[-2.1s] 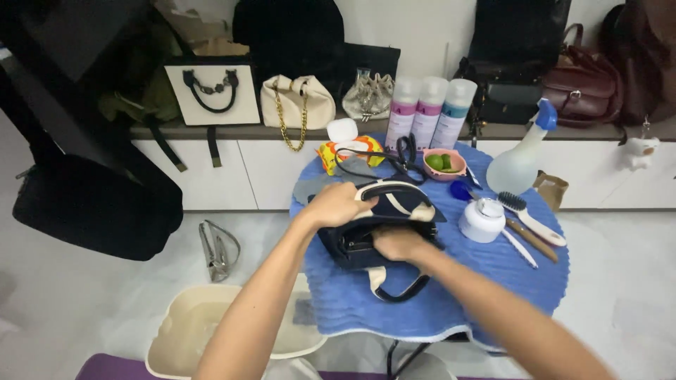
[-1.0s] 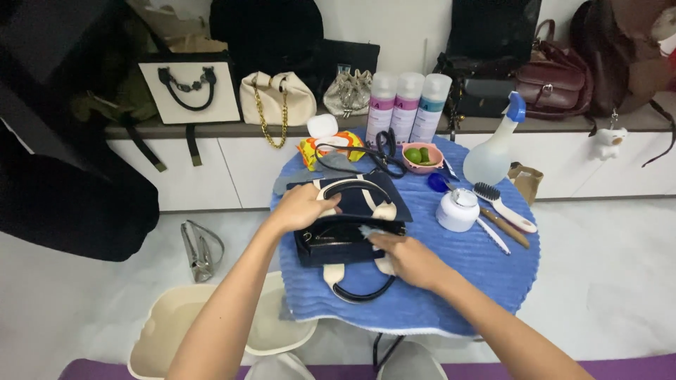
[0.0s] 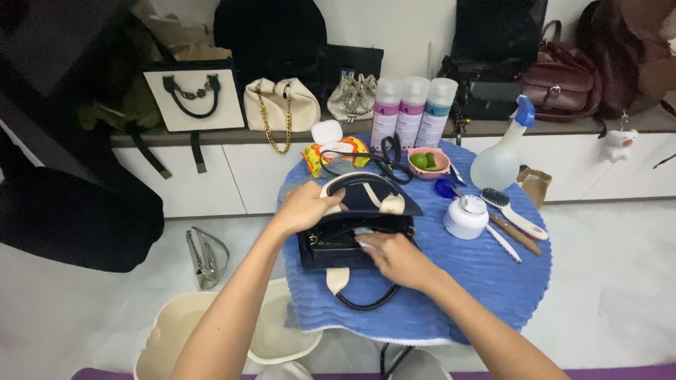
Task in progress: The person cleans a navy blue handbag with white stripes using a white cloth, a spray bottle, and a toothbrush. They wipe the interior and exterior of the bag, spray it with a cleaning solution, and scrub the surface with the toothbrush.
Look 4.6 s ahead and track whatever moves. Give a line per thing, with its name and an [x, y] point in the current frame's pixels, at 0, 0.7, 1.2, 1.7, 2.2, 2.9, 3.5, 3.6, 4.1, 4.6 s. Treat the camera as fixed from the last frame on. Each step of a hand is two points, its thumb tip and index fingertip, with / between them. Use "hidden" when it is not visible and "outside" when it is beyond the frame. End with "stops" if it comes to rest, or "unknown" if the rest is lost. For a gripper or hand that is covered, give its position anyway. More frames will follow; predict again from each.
white cloth: [362, 235] [344, 230] [316, 240] [331, 235] [342, 252] [334, 252] [338, 241] [340, 241] [340, 251] [314, 295]
left hand: [347, 198]/[335, 211] [341, 199]/[337, 215] [338, 190]/[337, 207] [343, 206]/[338, 201] [344, 213]/[338, 200] [336, 221]/[327, 201] [340, 212]/[329, 197] [340, 208]/[328, 196] [336, 200]/[326, 192] [300, 237]/[294, 212]
right hand: [369, 248]/[357, 241] [339, 239]/[347, 257] [319, 250]/[314, 234] [311, 241]/[314, 246] [323, 231]/[320, 231] [306, 253]/[311, 246] [325, 255]/[327, 256] [327, 250]/[330, 249] [319, 264]/[326, 244] [299, 295]/[292, 280]

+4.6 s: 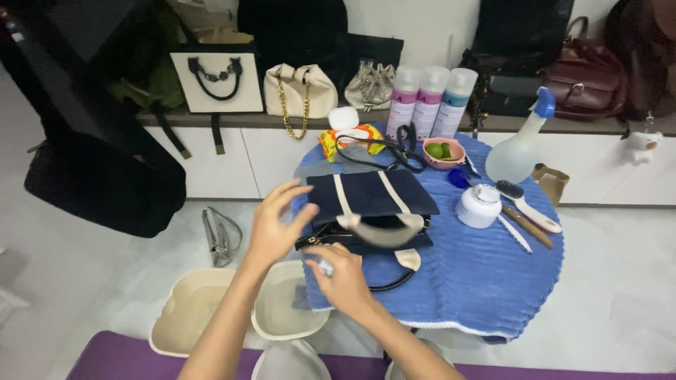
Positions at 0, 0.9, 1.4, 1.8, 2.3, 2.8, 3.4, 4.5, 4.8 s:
white cloth: [325, 267] [351, 294] [280, 274] [323, 271] [313, 260] [289, 253] [303, 252] [291, 281] [399, 264]
left hand: [315, 211]/[310, 188] [328, 285]/[325, 255] [284, 282]/[277, 282] [330, 286]/[324, 283] [327, 267]/[311, 242] [287, 254]/[295, 249] [305, 250]/[305, 250] [287, 281]/[298, 263] [400, 284]/[405, 251]
right hand: [311, 267]/[306, 252] [358, 290]/[355, 274] [358, 282]/[346, 257] [324, 261]/[332, 250] [329, 257]/[331, 250] [330, 257]/[325, 250] [324, 261]/[324, 249] [405, 244]/[395, 249] [403, 259]/[395, 238]

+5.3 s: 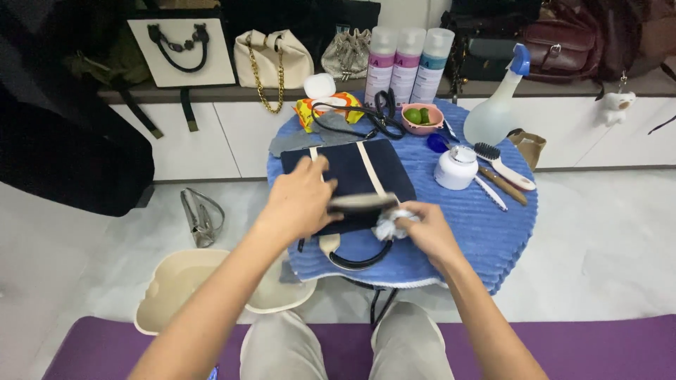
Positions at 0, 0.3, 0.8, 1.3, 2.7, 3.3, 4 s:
navy handbag with white stripes: [349, 185] [352, 181] [344, 176] [337, 176] [357, 196] [358, 196] [346, 159]
white cloth: [394, 224] [343, 213] [312, 195] [409, 170] [435, 213] [455, 231] [444, 191]
left hand: [324, 218]/[332, 185] [320, 185]/[338, 175] [305, 160]/[311, 167] [309, 145]/[302, 158] [327, 161]/[312, 182] [334, 167]/[309, 184] [325, 105]/[311, 93]
right hand: [394, 226]/[389, 210] [354, 226]/[342, 220] [320, 202]/[313, 200] [388, 170]/[405, 171] [420, 205]/[432, 221] [458, 189]/[452, 205] [453, 197]/[460, 166]

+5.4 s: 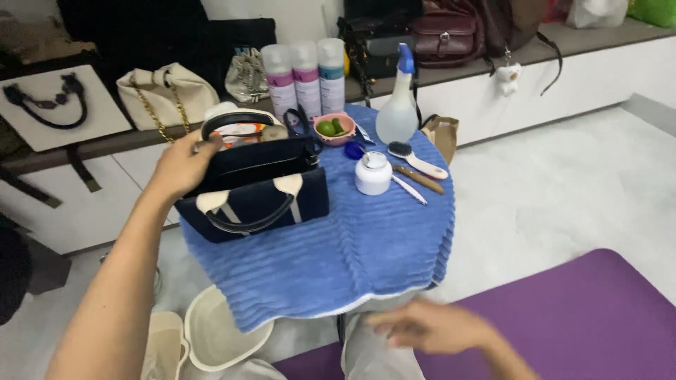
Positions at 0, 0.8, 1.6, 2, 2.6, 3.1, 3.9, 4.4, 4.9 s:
navy handbag with white stripes: [257, 190] [258, 152] [302, 222] [296, 226] [291, 213] [291, 213] [291, 213] [291, 197] [294, 177]
white and purple toothbrush: [408, 189] [408, 189] [405, 169] [386, 109] [273, 123] [275, 133] [379, 104] [374, 80] [353, 91]
left hand: [217, 141]/[219, 142] [211, 138]/[205, 108] [243, 189]/[256, 198] [239, 195]/[246, 204] [261, 127]/[261, 115] [274, 138]/[272, 136] [236, 152]/[238, 152] [253, 175]/[246, 185] [254, 168]/[250, 185]
right hand: [398, 346]/[367, 324] [283, 111]/[290, 94] [407, 187]/[410, 171] [403, 140]/[397, 142] [304, 158]/[290, 151] [299, 165]/[292, 157] [387, 143]/[389, 129] [379, 119]/[385, 119] [360, 123]/[359, 119]

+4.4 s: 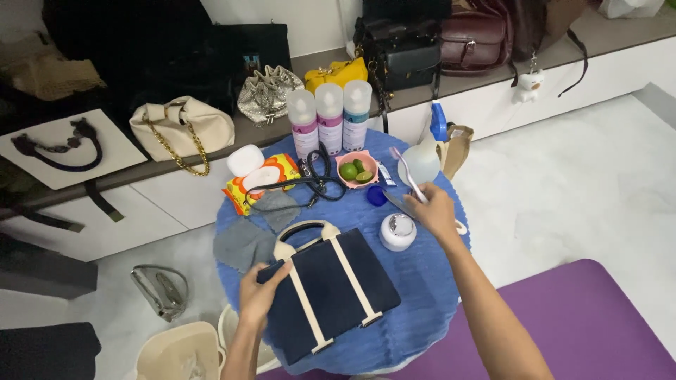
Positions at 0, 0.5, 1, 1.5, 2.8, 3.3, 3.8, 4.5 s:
navy handbag with white stripes: [328, 292] [329, 269] [324, 273] [313, 286] [313, 286] [313, 286] [316, 288] [298, 244]
white and purple toothbrush: [411, 179] [388, 183] [393, 235] [396, 273] stops
spray bottle with blue nozzle: [421, 157] [421, 157] [421, 157] [421, 157] [421, 157] [421, 157] [428, 167] [394, 287]
left hand: [289, 267]/[281, 274] [287, 254]/[283, 266] [273, 262]/[260, 270] [232, 272]/[223, 267] [199, 359]/[218, 339] [174, 341]/[186, 344] [275, 260]/[265, 268] [241, 218]/[252, 236]
right hand: [409, 199]/[414, 197] [388, 198]/[386, 189] [404, 256]/[401, 249] [429, 273]/[439, 262] [470, 307]/[483, 307] [439, 192]/[470, 170] [418, 130]/[429, 118] [348, 208]/[364, 237]

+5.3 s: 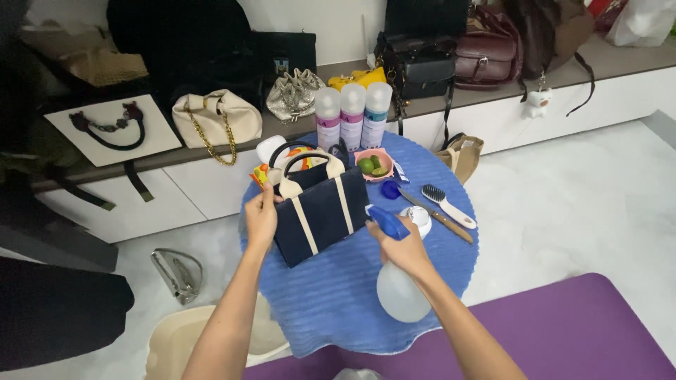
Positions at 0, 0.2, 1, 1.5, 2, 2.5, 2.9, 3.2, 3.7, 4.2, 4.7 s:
navy handbag with white stripes: [321, 211] [321, 213] [319, 213] [318, 219] [315, 226] [313, 219] [285, 240] [278, 240] [311, 227] stops
spray bottle with blue nozzle: [401, 280] [395, 295] [432, 287] [429, 295] [423, 305] [439, 319] [429, 309] [406, 297] [388, 300] [402, 272] [417, 269]
left hand: [268, 187]/[282, 203] [272, 186]/[282, 196] [289, 219]/[289, 209] [279, 228]/[290, 226] [358, 263]/[327, 223] [317, 227]/[317, 226] [311, 282]/[271, 278] [305, 256]/[285, 263] [282, 227]/[284, 236] [272, 202]/[286, 226] [276, 203]/[281, 223]
right hand: [370, 227]/[374, 239] [354, 250]/[357, 253] [411, 232]/[410, 236] [400, 241]/[403, 251] [388, 259]/[393, 268] [395, 272]/[397, 280] [387, 262]/[391, 267] [365, 248]/[369, 257] [335, 257]/[348, 271] [360, 223]/[369, 237] [372, 227]/[381, 240]

